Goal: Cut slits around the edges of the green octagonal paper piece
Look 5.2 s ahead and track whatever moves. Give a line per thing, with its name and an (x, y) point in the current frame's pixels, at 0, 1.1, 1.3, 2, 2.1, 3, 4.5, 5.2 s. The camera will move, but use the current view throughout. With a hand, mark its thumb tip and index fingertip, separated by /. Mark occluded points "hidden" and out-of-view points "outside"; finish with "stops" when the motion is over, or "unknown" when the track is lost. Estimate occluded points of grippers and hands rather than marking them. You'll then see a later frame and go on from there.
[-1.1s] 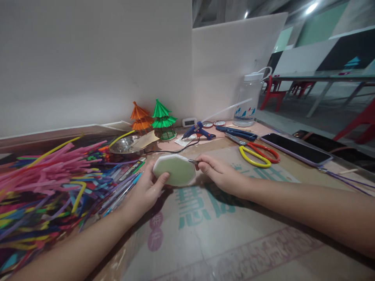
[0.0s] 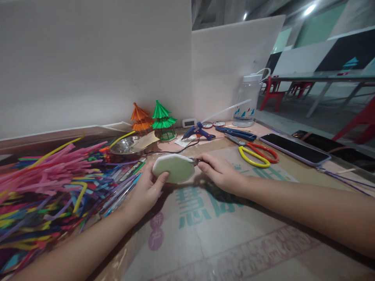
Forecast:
green octagonal paper piece: (174, 169) (178, 173) (178, 173) (180, 175) (180, 175) (176, 167) (177, 169) (180, 174)
left hand: (167, 170)/(166, 162) (169, 176)/(169, 167) (169, 176)/(169, 167) (169, 182)/(170, 171) (169, 181)/(170, 173) (170, 171)/(168, 161) (164, 174)/(165, 168) (166, 178)/(168, 170)

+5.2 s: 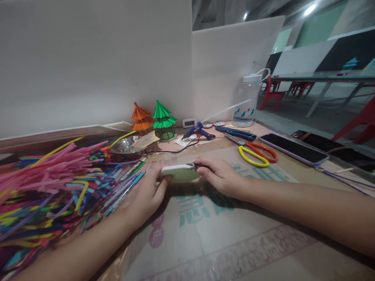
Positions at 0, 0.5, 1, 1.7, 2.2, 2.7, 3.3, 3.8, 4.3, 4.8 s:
small dark thread snips: (195, 165) (196, 157) (196, 160) (197, 160) (195, 161) (195, 160) (194, 166) (195, 159) stops
left hand: (167, 177)/(169, 169) (171, 175)/(169, 167) (170, 176)/(168, 167) (171, 176)/(170, 167) (172, 178)/(171, 169) (168, 174)/(168, 169) (170, 178)/(170, 177) (169, 177)/(170, 168) stops
right hand: (196, 169)/(188, 169) (197, 159)/(195, 166) (196, 164)/(193, 164) (196, 163)/(194, 163) (196, 163)/(191, 163) (196, 162)/(193, 163) (195, 168)/(189, 168) (197, 161)/(193, 166) (196, 165)/(190, 164) (197, 164)/(191, 165)

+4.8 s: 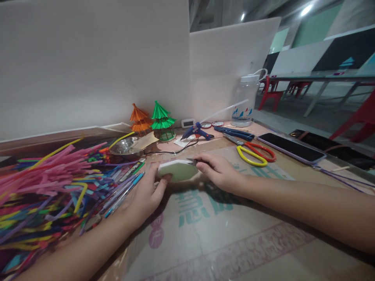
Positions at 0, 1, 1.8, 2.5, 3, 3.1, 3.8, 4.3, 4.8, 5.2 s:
green octagonal paper piece: (178, 170) hidden (152, 154) (157, 156) (160, 154) (167, 159) (172, 165) (182, 175) (172, 163) (178, 169)
small dark thread snips: (196, 161) (200, 144) (193, 151) (213, 161) (238, 174) (223, 146) (205, 152) (207, 166) (198, 157) (202, 161)
right hand: (195, 164)/(190, 165) (196, 147)/(199, 155) (189, 164)/(200, 173) unknown

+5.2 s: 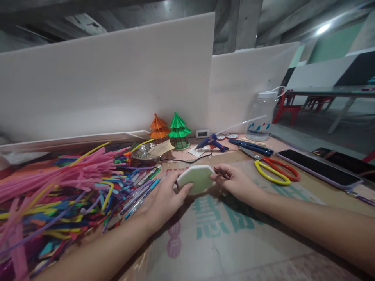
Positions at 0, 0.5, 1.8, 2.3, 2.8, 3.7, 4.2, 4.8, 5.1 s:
small dark thread snips: (220, 173) (220, 168) (216, 167) (215, 170) (216, 172) (215, 173) (215, 175) (213, 174) (212, 176)
right hand: (207, 176)/(211, 177) (208, 174)/(208, 174) (218, 169)/(209, 163) (218, 174)/(208, 168) (217, 174)/(208, 171) (217, 177)/(209, 172) (217, 178)/(208, 174) stops

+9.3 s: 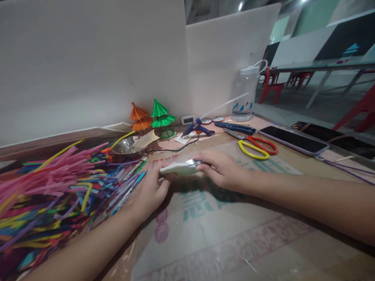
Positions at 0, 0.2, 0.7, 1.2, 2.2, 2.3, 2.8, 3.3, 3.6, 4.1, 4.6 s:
small dark thread snips: (195, 163) (195, 163) (194, 161) (198, 155) (196, 166) (195, 166) (200, 160) (201, 149) (199, 152) (198, 156) (198, 157)
left hand: (170, 175)/(172, 166) (170, 175)/(173, 168) (171, 174)/(173, 168) (171, 169)/(170, 164) (169, 177)/(172, 169) (170, 176)/(172, 169) (176, 171)/(172, 164) (172, 170)/(169, 158) (172, 171)/(169, 160) (166, 167)/(166, 159) unknown
right hand: (197, 166)/(188, 162) (197, 165)/(188, 163) (197, 164)/(189, 162) (200, 158)/(192, 154) (198, 168)/(189, 166) (198, 167)/(190, 166) (195, 165)/(194, 166) (199, 154)/(194, 154) (200, 151)/(196, 160) (199, 154)/(196, 166) (199, 156)/(200, 167)

